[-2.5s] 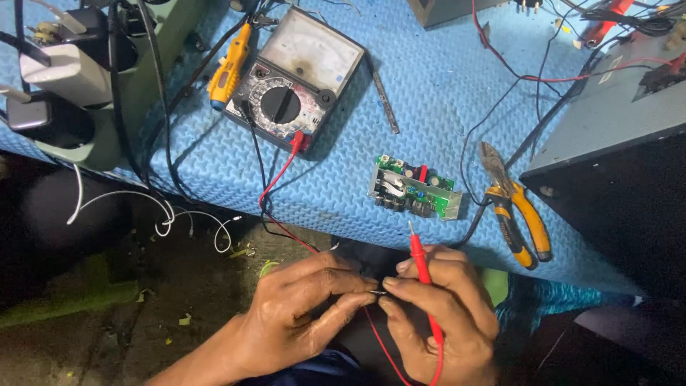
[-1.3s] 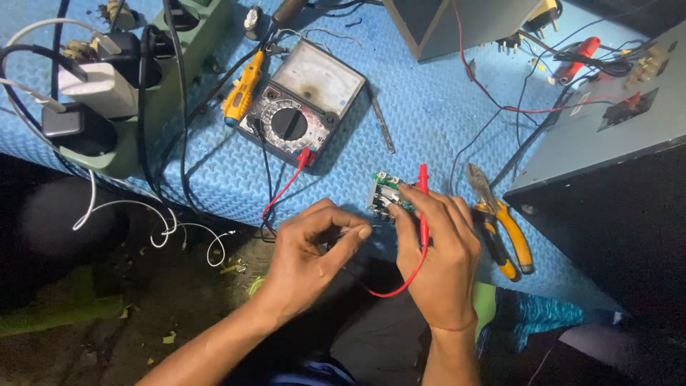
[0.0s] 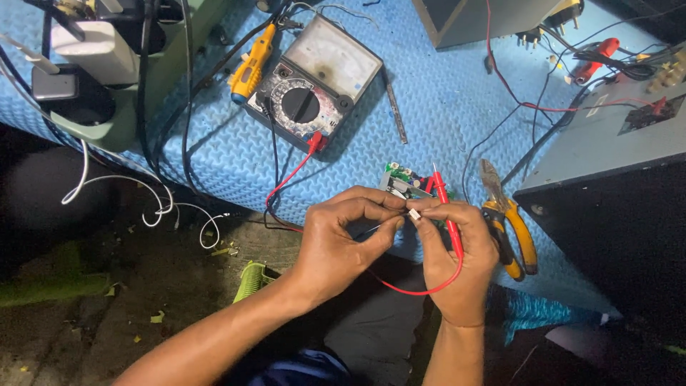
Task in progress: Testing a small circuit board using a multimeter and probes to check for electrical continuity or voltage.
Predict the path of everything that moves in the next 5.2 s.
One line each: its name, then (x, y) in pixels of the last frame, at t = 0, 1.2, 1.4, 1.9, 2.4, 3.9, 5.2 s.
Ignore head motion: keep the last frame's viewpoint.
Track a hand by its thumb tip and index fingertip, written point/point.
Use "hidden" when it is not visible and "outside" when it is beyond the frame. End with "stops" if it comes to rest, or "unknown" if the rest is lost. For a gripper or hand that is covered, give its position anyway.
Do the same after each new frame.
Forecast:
red multimeter probe: (447, 211) (444, 217) (442, 216) (442, 218) (440, 218) (483, 238) (463, 209)
black multimeter test lead: (375, 227) (376, 227) (375, 226) (374, 226) (373, 226) (374, 221) (367, 208)
left hand: (398, 219)/(398, 223) (399, 219)/(397, 224) (397, 219)/(395, 224) (396, 220)/(392, 224) (396, 221)/(391, 222) (388, 223)/(385, 225) (373, 207)/(372, 211)
right hand: (419, 216)/(426, 217) (418, 216)/(425, 219) (417, 217)/(424, 219) (417, 219)/(423, 219) (418, 218)/(420, 222) (470, 237)/(468, 230) (444, 202)/(444, 192)

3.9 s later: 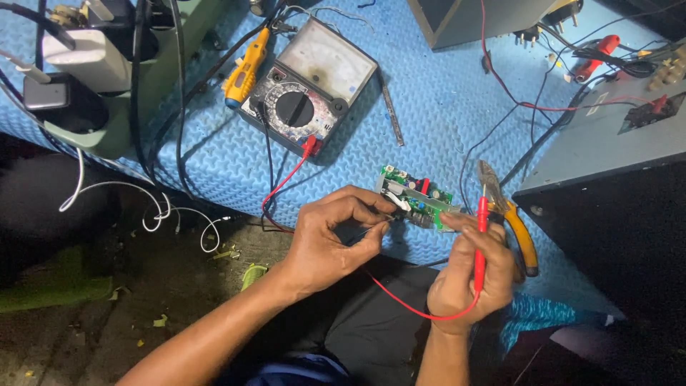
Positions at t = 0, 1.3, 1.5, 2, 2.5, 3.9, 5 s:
red multimeter probe: (480, 241) (461, 212) (461, 212) (461, 213) (459, 212) (473, 223) (452, 211)
black multimeter test lead: (370, 225) (363, 212) (364, 210) (365, 208) (365, 206) (369, 207) hidden
left hand: (384, 226)/(380, 229) (369, 211)/(367, 214) (370, 211)/(368, 214) (376, 204)/(375, 204) (378, 205)/(378, 201) (376, 214)/(374, 186) (381, 218)/(390, 188)
right hand: (467, 240)/(465, 233) (441, 205)/(441, 194) (442, 206)/(440, 196) (443, 207)/(441, 196) (442, 210)/(440, 198) (451, 223)/(454, 210) (446, 210)/(441, 195)

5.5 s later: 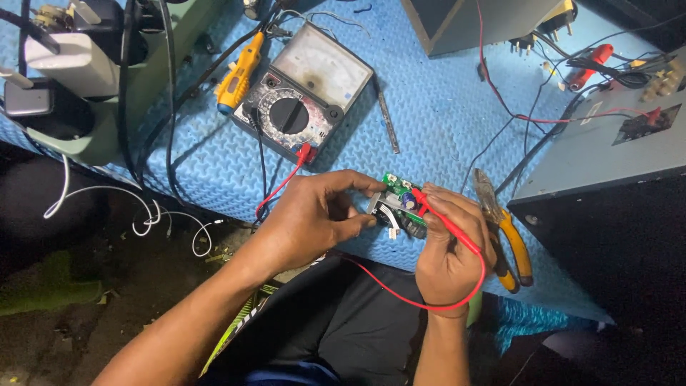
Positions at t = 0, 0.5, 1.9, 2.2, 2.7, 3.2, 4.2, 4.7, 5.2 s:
red multimeter probe: (442, 217) (440, 215) (438, 215) (438, 215) (441, 216) (439, 219) (431, 220) (432, 221) (434, 230)

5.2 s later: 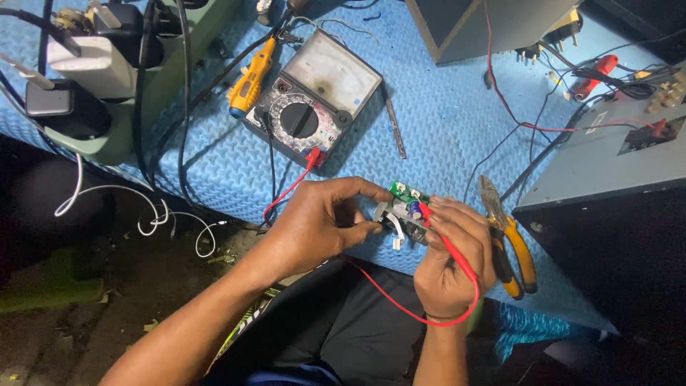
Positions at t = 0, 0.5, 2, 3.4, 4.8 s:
red multimeter probe: (442, 236) (452, 240) (443, 237) (443, 236) (426, 230)
right hand: (435, 231)/(432, 220) (447, 240)/(443, 225) (437, 235)/(433, 220) (437, 236)/(433, 222) (417, 223)/(414, 212)

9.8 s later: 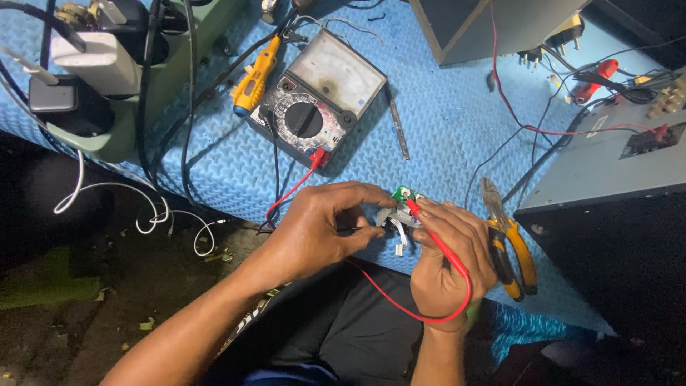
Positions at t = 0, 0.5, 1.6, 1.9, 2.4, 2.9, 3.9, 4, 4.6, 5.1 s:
right hand: (429, 224)/(419, 220) (425, 224)/(419, 218) (430, 226)/(419, 223) (427, 228)/(420, 222) (426, 227)/(419, 223) (418, 233)/(416, 222) (419, 233)/(414, 223) (419, 233)/(414, 221) (418, 233)/(413, 223) (427, 238)/(422, 226)

